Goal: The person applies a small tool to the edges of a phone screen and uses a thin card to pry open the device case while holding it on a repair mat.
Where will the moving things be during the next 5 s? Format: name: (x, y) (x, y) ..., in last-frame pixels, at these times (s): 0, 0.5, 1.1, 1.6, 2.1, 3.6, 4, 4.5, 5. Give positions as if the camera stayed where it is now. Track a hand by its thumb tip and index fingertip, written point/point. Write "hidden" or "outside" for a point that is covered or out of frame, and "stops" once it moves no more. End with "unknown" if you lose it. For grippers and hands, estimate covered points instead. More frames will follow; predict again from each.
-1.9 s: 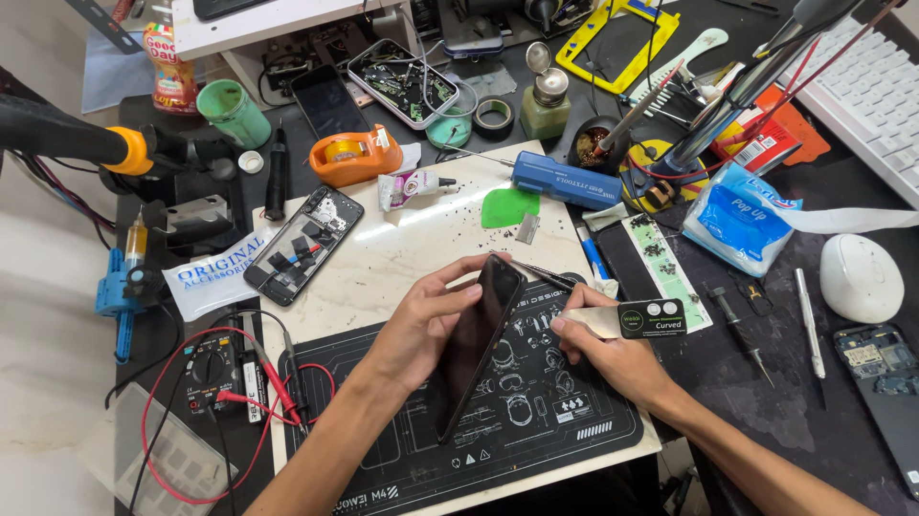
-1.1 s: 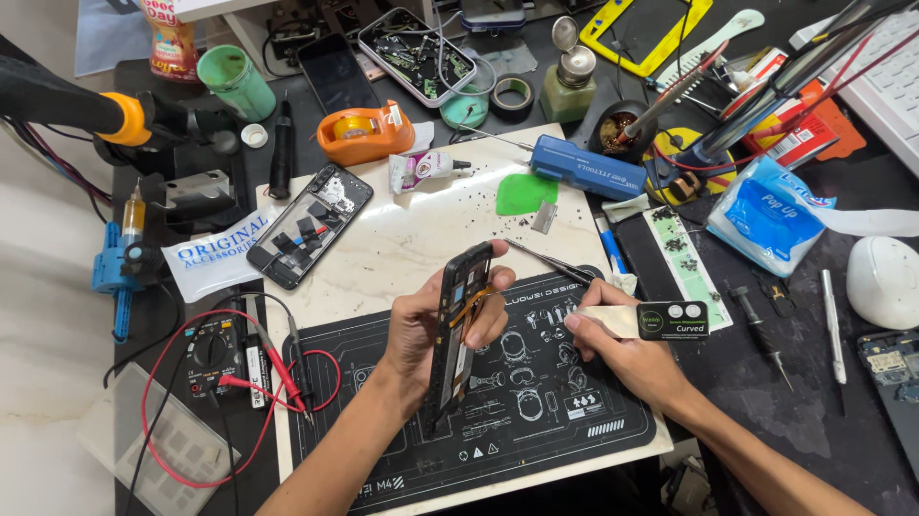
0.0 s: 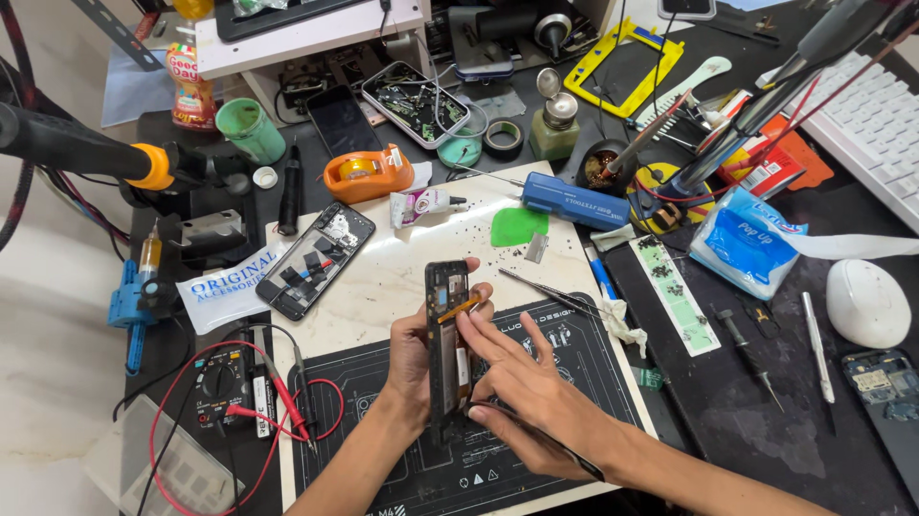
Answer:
black phone with screen: (448, 351) (447, 347) (459, 356) (449, 356) (479, 369) (509, 370) (516, 369) (513, 360) (518, 355)
thin metal pry card labeled Curved: (543, 437) (549, 450) (591, 373) (581, 404) (570, 396) (631, 367) (624, 370) (636, 349) (620, 359)
left hand: (448, 302)/(473, 266) (445, 301)/(466, 259) (451, 305)/(479, 268) (450, 311)/(473, 267) (482, 315)/(498, 289) (512, 341)/(517, 313) (507, 341)/(511, 307) (546, 400)/(497, 322) (536, 384)/(503, 318)
right hand: (476, 419)/(483, 406) (479, 432)/(488, 416) (505, 372)/(514, 369) (532, 391)/(514, 374) (528, 379)/(509, 359) (573, 360)/(575, 350) (569, 362)/(571, 350) (579, 347)/(580, 342) (568, 357)/(572, 354)

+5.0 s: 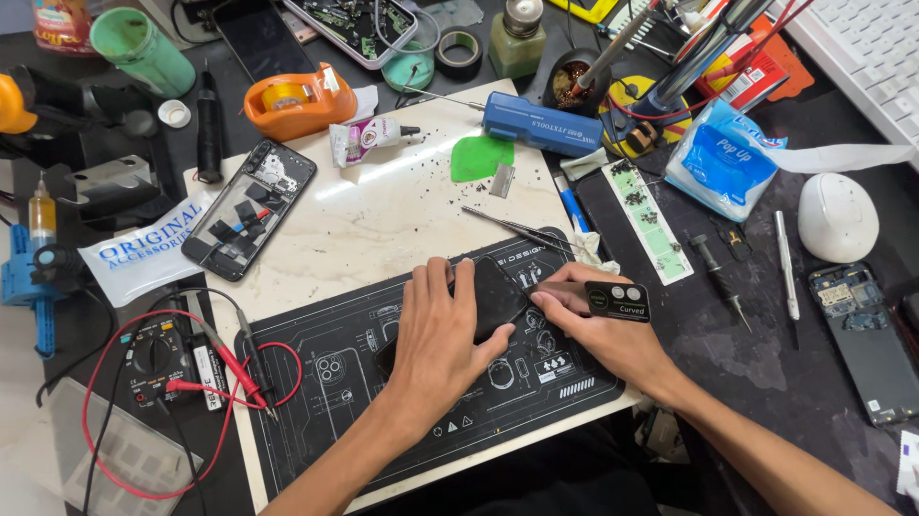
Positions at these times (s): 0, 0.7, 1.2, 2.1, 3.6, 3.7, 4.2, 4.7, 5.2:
thin metal pry card labeled Curved: (592, 300) (591, 304) (576, 321) (578, 308) (568, 310) stops
left hand: (506, 332)/(467, 265) (507, 332)/(469, 267) (504, 336)/(465, 284) stops
right hand: (537, 301)/(542, 297) (538, 303)/(540, 305) (530, 303)/(535, 304) (526, 297)/(532, 298) stops

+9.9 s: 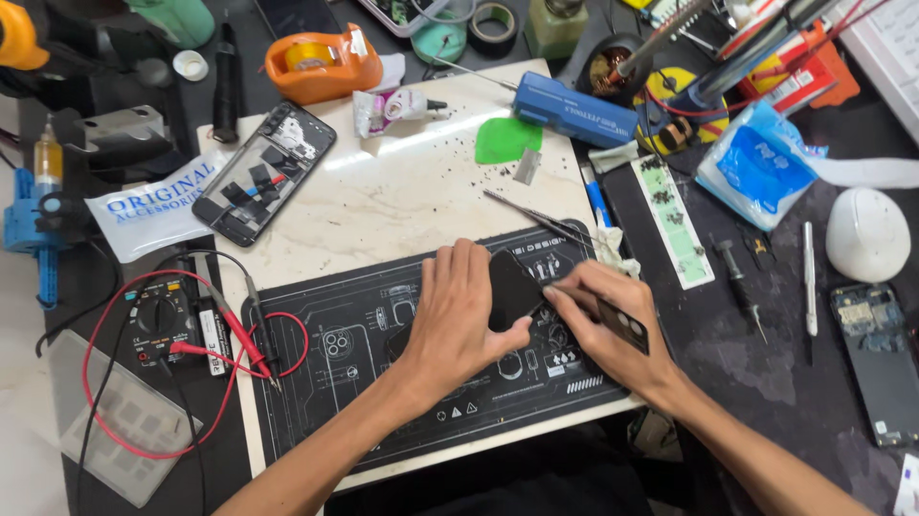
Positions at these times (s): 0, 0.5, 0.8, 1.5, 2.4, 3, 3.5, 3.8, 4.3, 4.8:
black phone with screen: (501, 294) (501, 294) (500, 295) (497, 295) (497, 297) (494, 294) (494, 300) (497, 280) (505, 271) (501, 271)
thin metal pry card labeled Curved: (605, 314) (593, 300) (595, 309) (587, 304) (598, 312) (634, 269) (657, 277) (607, 254) (569, 267) (542, 269)
left hand: (523, 325)/(487, 267) (526, 328)/(487, 270) (523, 328)/(486, 267) (522, 327)/(486, 268) (518, 331)/(484, 273) (533, 322)/(473, 248) (541, 327)/(478, 248) (528, 308)/(487, 234) (524, 299)/(491, 228) (515, 301)/(487, 233)
right hand: (550, 291)/(562, 295) (541, 283)/(559, 285) (543, 287)/(558, 292) (538, 284)/(554, 289) (547, 294)/(557, 297) (593, 246)/(576, 269) (597, 245)/(564, 257) (546, 276)/(552, 267) (562, 289)/(554, 246) (541, 289)/(551, 245)

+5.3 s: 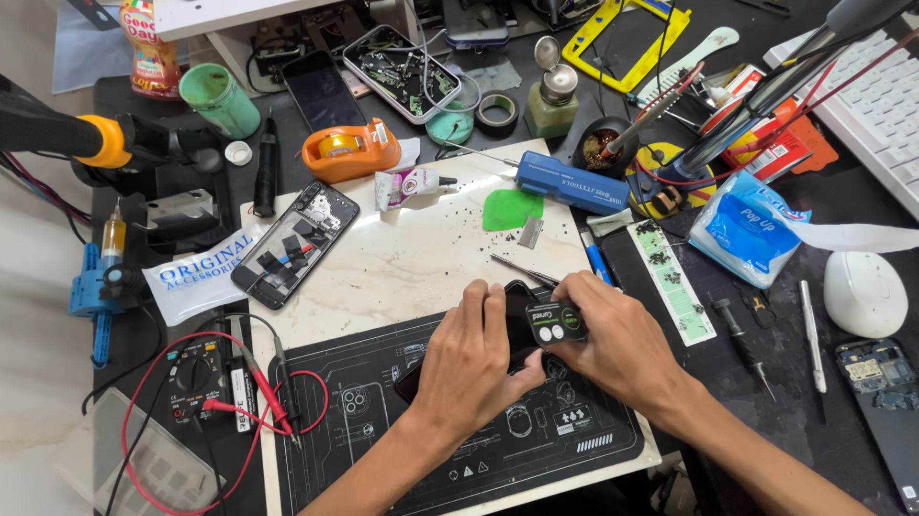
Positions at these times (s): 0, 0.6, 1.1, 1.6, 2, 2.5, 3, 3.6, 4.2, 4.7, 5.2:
thin metal pry card labeled Curved: (560, 322) (642, 290) (614, 336) (606, 337) (605, 349) (588, 343) (580, 340) (577, 337) (578, 337) (585, 343) (595, 353)
left hand: (534, 354)/(494, 292) (521, 361)/(488, 304) (523, 368)/(486, 310) stops
right hand: (548, 346)/(561, 303) (629, 272)/(595, 299) (567, 344)/(559, 308) (554, 335)/(554, 331) (551, 341)/(558, 338) (540, 333)/(540, 327) (536, 327)/(536, 324) (533, 326)/(538, 324) (533, 326)/(538, 325) (538, 331)/(543, 333) (542, 337)/(549, 340)

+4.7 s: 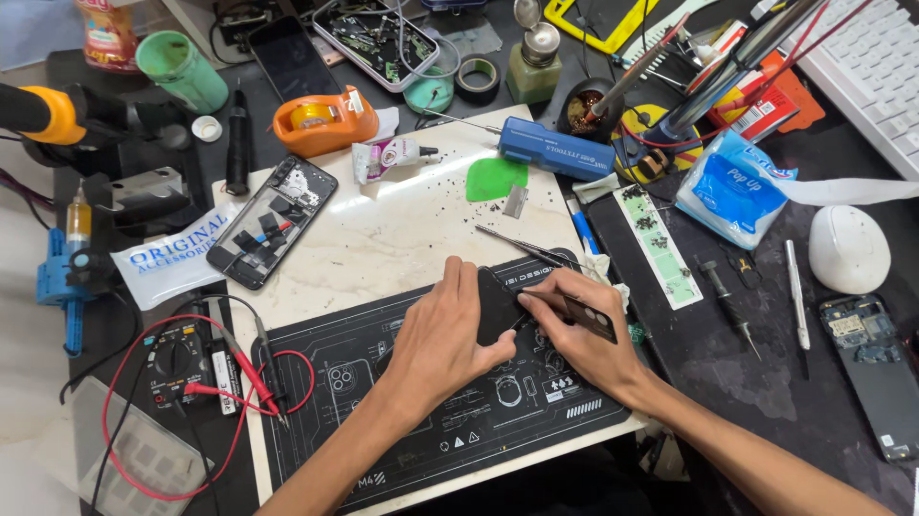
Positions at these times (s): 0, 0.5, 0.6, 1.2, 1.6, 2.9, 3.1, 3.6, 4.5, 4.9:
black phone with screen: (490, 311) (492, 314) (492, 313) (493, 313) (477, 312) (527, 365) (518, 359) (522, 362) (525, 372) (523, 370)
thin metal pry card labeled Curved: (573, 312) (583, 322) (582, 320) (568, 305) (606, 294) (564, 315) (567, 310) (581, 303) (586, 316) (590, 319)
left hand: (509, 339)/(468, 286) (514, 341)/(471, 284) (513, 342)/(469, 289) (514, 342)/(473, 287) (512, 323)/(461, 277) (493, 305)/(498, 288) (485, 302)/(488, 284) (488, 305)/(480, 288) (492, 349)/(492, 292) (504, 381)/(478, 292)
right hand: (526, 302)/(530, 304) (530, 307)/(537, 311) (531, 308)/(537, 310) (521, 298)/(525, 295) (547, 285)/(550, 291) (511, 342)/(525, 350) (514, 332)/(523, 334) (523, 322)/(529, 314) (530, 324)/(536, 315) (541, 320)/(535, 308)

